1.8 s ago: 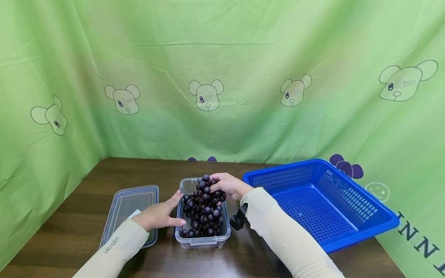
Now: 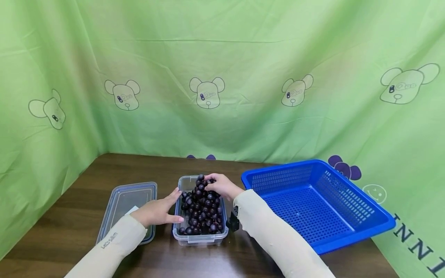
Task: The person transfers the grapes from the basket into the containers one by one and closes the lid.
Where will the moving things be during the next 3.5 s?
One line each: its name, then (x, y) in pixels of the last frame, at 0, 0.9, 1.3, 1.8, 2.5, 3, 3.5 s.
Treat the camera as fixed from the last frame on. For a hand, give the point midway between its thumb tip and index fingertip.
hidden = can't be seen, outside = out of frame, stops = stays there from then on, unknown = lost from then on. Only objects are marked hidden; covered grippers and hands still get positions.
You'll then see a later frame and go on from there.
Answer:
left hand: (194, 205) (194, 204) (194, 204) (194, 204) (162, 202) (133, 212) (115, 218)
right hand: (216, 185) (224, 180) (224, 187) (223, 190) (196, 191) (177, 200) (162, 206)

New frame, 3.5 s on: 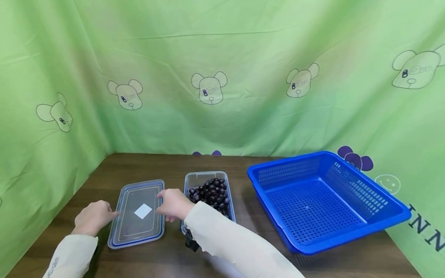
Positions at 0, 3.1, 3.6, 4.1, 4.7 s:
clear plastic lid with diamond label: (141, 212) (127, 200) (135, 194) (150, 193) (166, 187)
left hand: (124, 217) (109, 223) (118, 217) (132, 216) (153, 210)
right hand: (169, 204) (161, 214) (167, 208) (182, 206) (204, 201)

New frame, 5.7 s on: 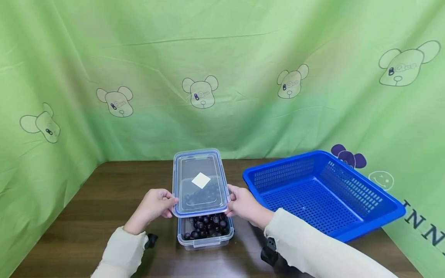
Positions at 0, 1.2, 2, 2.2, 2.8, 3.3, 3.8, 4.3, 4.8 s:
clear plastic lid with diamond label: (200, 182) (197, 174) (194, 172) (192, 168) (190, 159) (196, 170) (199, 178) (201, 189) (202, 196)
left hand: (189, 202) (182, 190) (179, 175) (178, 173) (175, 166) (182, 167) (187, 173) (192, 187) (193, 196)
right hand: (241, 195) (235, 167) (235, 165) (231, 164) (231, 150) (231, 153) (231, 161) (231, 175) (232, 184)

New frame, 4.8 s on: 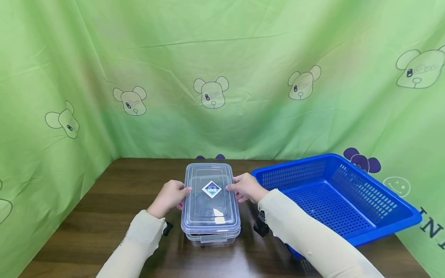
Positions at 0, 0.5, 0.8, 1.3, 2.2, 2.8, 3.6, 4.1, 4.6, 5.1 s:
clear plastic container: (212, 216) (212, 216) (212, 216) (212, 216) (212, 216) (212, 216) (212, 216) (212, 216) (212, 216) (211, 207)
left hand: (202, 193) (202, 199) stops
right hand: (240, 183) (239, 190) (239, 195) stops

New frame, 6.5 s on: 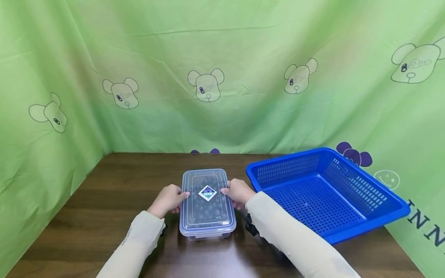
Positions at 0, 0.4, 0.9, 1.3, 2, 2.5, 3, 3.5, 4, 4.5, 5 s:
clear plastic container: (207, 208) (202, 208) stops

